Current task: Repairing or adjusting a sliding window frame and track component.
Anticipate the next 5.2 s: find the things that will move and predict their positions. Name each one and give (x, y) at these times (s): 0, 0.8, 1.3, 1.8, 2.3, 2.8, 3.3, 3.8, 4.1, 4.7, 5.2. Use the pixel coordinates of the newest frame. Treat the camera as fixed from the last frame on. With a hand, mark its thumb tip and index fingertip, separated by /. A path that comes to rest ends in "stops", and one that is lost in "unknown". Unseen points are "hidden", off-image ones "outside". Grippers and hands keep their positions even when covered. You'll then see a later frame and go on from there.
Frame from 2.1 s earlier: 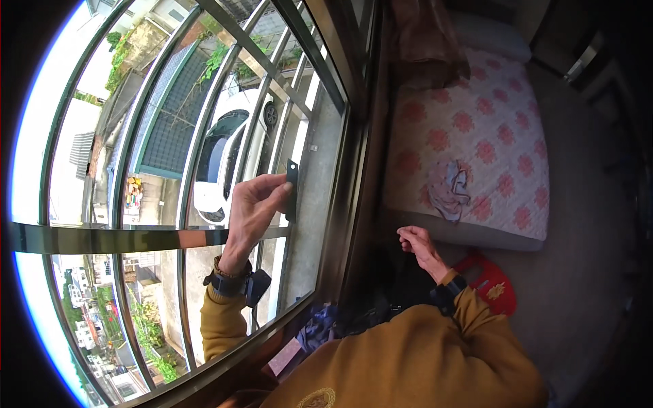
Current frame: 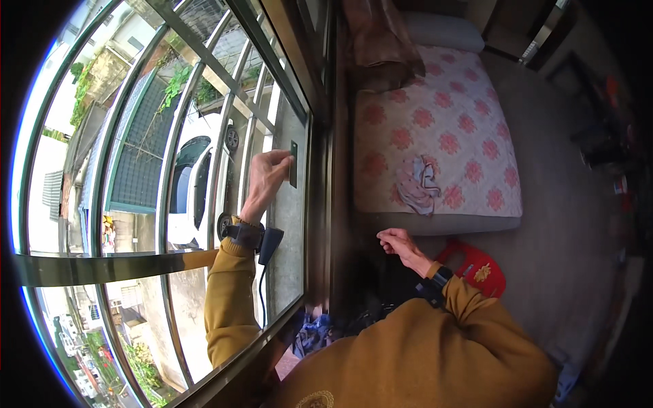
small dark metal scraper blade: (294, 164) (290, 194) (292, 212) (289, 206) (284, 206) (289, 214) (281, 209) (278, 196) (279, 195) (282, 191) (285, 190)
left hand: (291, 156)/(290, 156) (287, 187)/(285, 185) (291, 204)/(289, 204) (289, 199)/(286, 197) (284, 197)/(282, 196) (287, 206)/(284, 203) (281, 205)/(278, 202) (275, 203)/(272, 200) (272, 201)/(273, 195) (276, 199)/(278, 191) (276, 196)/(277, 189)

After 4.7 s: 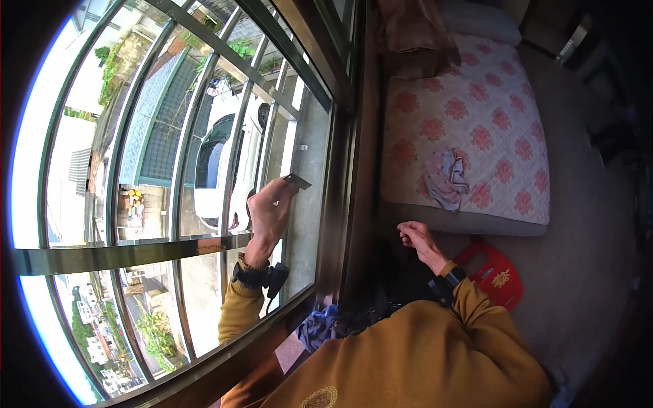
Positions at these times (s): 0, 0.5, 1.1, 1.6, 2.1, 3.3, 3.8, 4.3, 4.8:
small dark metal scraper blade: (298, 182) (301, 180) (302, 181) (294, 189) (241, 185) (179, 307) (146, 278) (154, 278) (157, 299)
left hand: (291, 189)/(294, 181) (292, 186)/(294, 179) (291, 187)/(295, 181) (283, 198)/(285, 189) (237, 189)/(234, 184) (180, 313)/(167, 313) (151, 286)/(135, 278) (158, 287)/(139, 282) (157, 302)/(144, 303)

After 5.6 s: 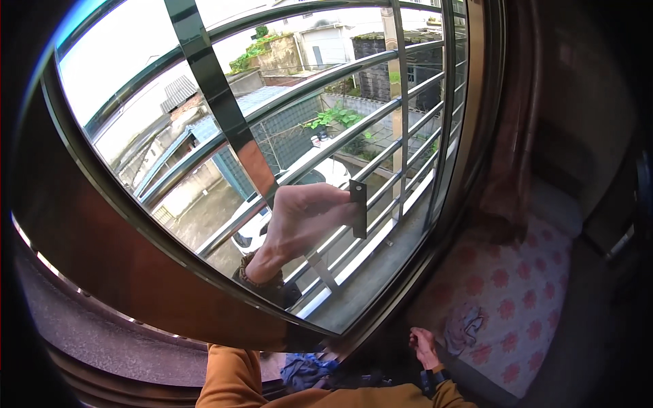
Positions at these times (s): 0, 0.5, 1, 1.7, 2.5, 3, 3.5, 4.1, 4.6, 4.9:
small dark metal scraper blade: (358, 209) (283, 258) (302, 250) (319, 250) (256, 239) (235, 227) (256, 211) (226, 222) (244, 219) (241, 223)
left hand: (346, 212)/(349, 201) (281, 255)/(273, 254) (301, 252)/(286, 249) (311, 255)/(295, 255) (242, 235)/(249, 231) (198, 234)/(212, 212) (196, 231)/(216, 226) (170, 239)/(213, 218) (182, 230)/(218, 215) (182, 229)/(219, 217)
right hand: (413, 331)/(412, 331) (415, 329)/(414, 330) (414, 330)/(413, 331) (413, 327)/(412, 327) (413, 326)/(412, 326) (417, 321)/(417, 321) (421, 324)/(419, 328) (421, 320)/(418, 330) (419, 324)/(418, 333) (418, 326)/(416, 330)

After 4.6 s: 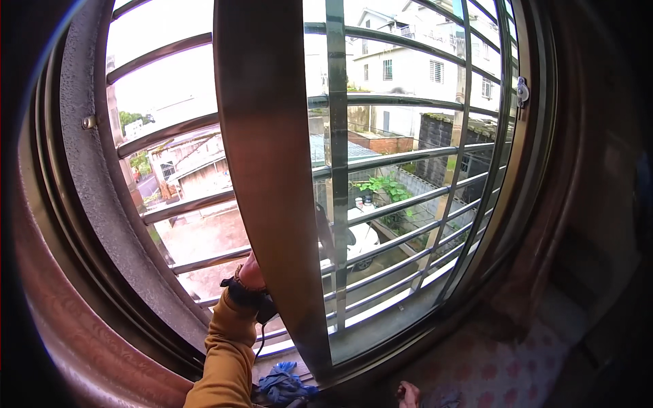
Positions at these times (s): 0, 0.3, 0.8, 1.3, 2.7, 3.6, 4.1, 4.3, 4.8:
small dark metal scraper blade: (325, 233) (326, 234) (352, 236) (355, 221) (330, 236) (331, 230) (328, 233) (333, 233) (337, 209)
left hand: (276, 220)/(305, 223) (280, 219)/(310, 224) (321, 226)/(342, 221) (341, 229)/(349, 223) (285, 225)/(320, 225) (280, 210)/(316, 217) (283, 210)/(315, 217) (286, 211)/(319, 218) (310, 209)/(331, 201)

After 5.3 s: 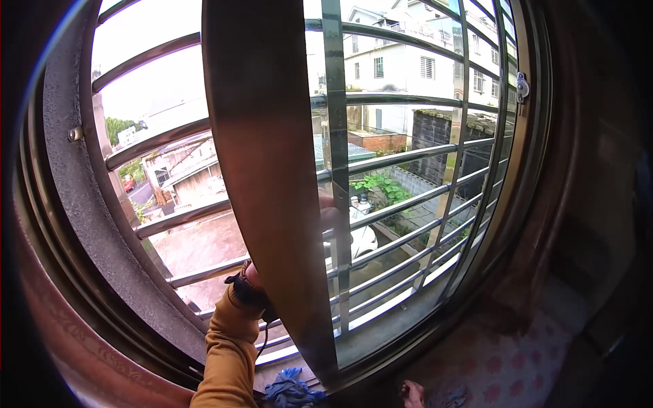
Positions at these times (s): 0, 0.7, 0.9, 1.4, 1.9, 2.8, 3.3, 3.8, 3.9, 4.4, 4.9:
small dark metal scraper blade: (341, 219) (369, 204) (391, 197) (418, 187) (435, 180) (458, 179) (459, 208) (366, 236) (348, 226) (317, 170) (323, 155)
left hand: (322, 213)/(333, 208) (363, 201)/(372, 194) (381, 190)/(387, 183) (410, 176)/(415, 176) (432, 172)/(436, 169) (456, 171)/(459, 169) (461, 198)/(461, 198) (365, 226)/(364, 226) (340, 213)/(341, 215) (270, 192)/(283, 193) (289, 160)/(304, 160)
right hand: (403, 387)/(401, 385) (403, 383)/(402, 383) (403, 383)/(402, 383) (372, 352)/(373, 343) (326, 357)/(331, 343) (329, 354)/(333, 344) (332, 358)/(335, 349) (355, 364)/(353, 359) (357, 367)/(353, 362) (336, 366)/(334, 358) (315, 363)/(315, 357)

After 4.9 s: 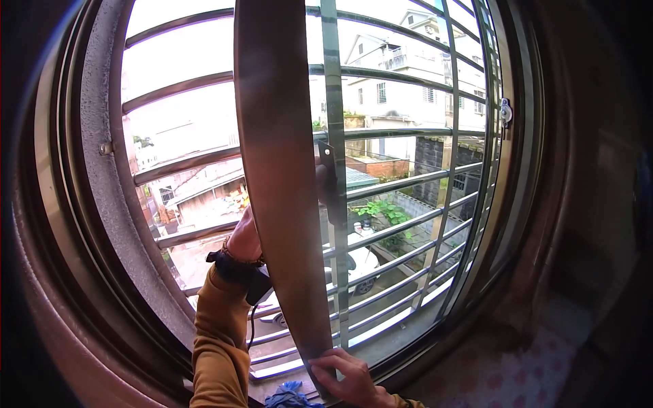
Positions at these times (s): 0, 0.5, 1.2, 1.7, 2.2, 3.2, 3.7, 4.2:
small dark metal scraper blade: (329, 184) (322, 185) (330, 176) (363, 174) (239, 209) (349, 259) (410, 282) (369, 158)
left hand: (300, 188)/(313, 188) (287, 194)/(299, 197) (304, 168)/(316, 167) (347, 159)/(351, 160) (234, 201)/(242, 197) (331, 399)/(388, 382) (328, 377)/(308, 364) (307, 334)/(279, 316)
right hand: (317, 367)/(317, 361) (311, 367)/(312, 361) (302, 373)/(301, 365) (301, 374)/(299, 365) (310, 382)/(308, 374) (385, 371)/(366, 375) (413, 281)/(408, 275) (377, 158)/(379, 153)

